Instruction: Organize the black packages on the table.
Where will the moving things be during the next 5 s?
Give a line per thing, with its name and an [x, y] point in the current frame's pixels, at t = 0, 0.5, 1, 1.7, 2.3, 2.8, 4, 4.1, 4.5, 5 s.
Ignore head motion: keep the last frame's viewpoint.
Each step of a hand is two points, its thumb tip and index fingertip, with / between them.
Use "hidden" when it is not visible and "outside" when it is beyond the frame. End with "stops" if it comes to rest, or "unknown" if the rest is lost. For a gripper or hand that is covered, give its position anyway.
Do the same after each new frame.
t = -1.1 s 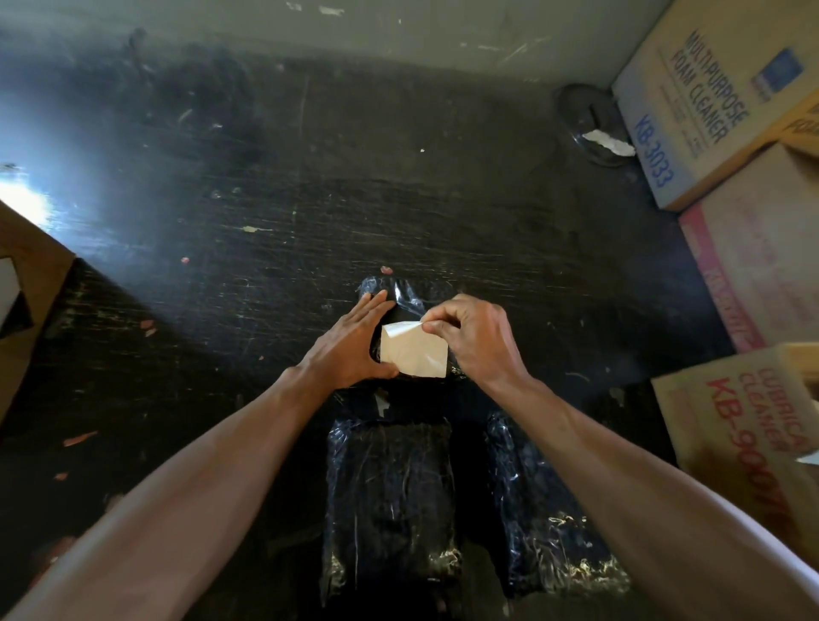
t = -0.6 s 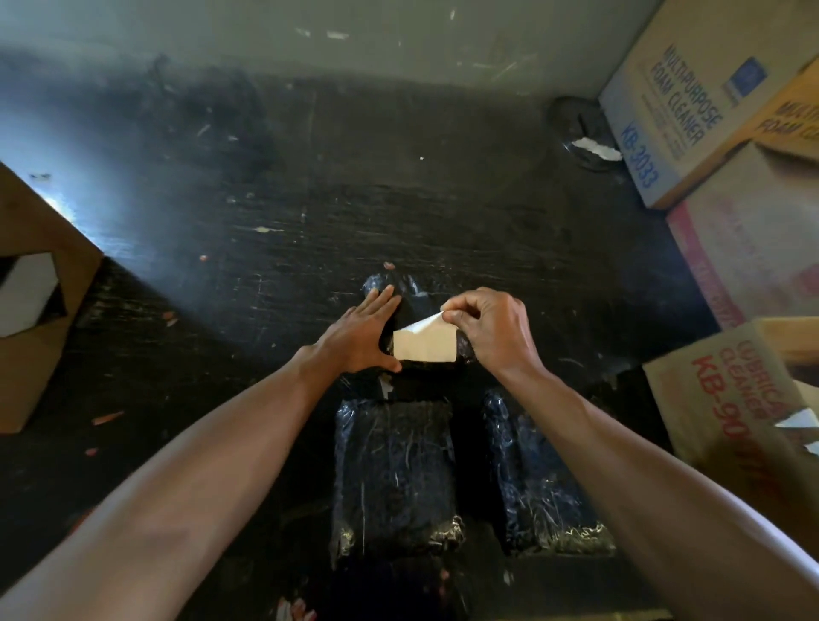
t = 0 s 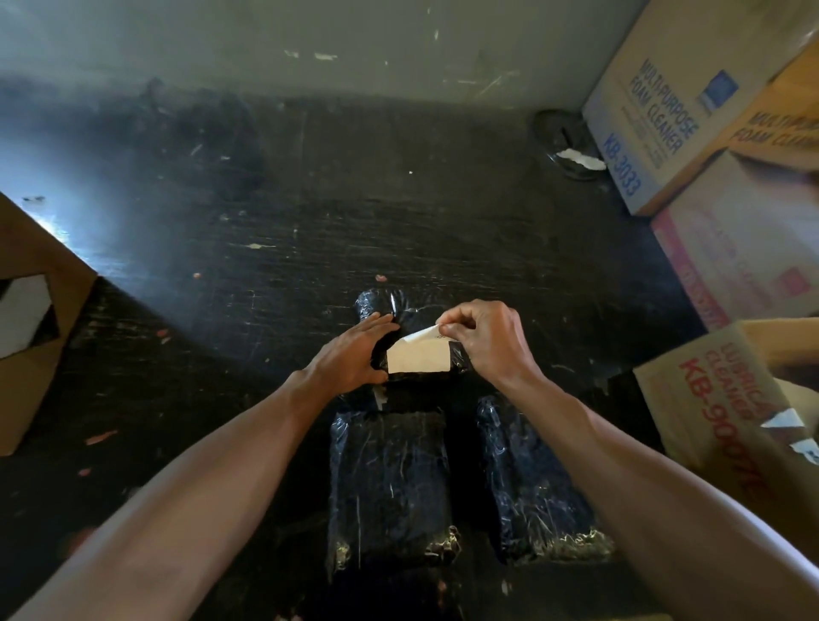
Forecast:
white paper label: [420, 351] [429, 354] [436, 357] [602, 331] outside outside outside outside hidden hidden
left hand: [386, 375]/[395, 318] [387, 369]/[398, 319] [393, 368]/[399, 318] [435, 372]/[444, 324] [799, 447]/[796, 381] outside/[808, 397] [640, 341]/[602, 303] [554, 325]/[517, 294] [368, 336]/[340, 329] [392, 339]/[369, 318]
right hand: [445, 325]/[439, 323] [462, 332]/[456, 328] [468, 344]/[459, 339] [657, 312]/[651, 288] outside outside [787, 387]/[807, 368] [722, 353]/[742, 334] [464, 341]/[488, 313] [425, 345]/[466, 318]

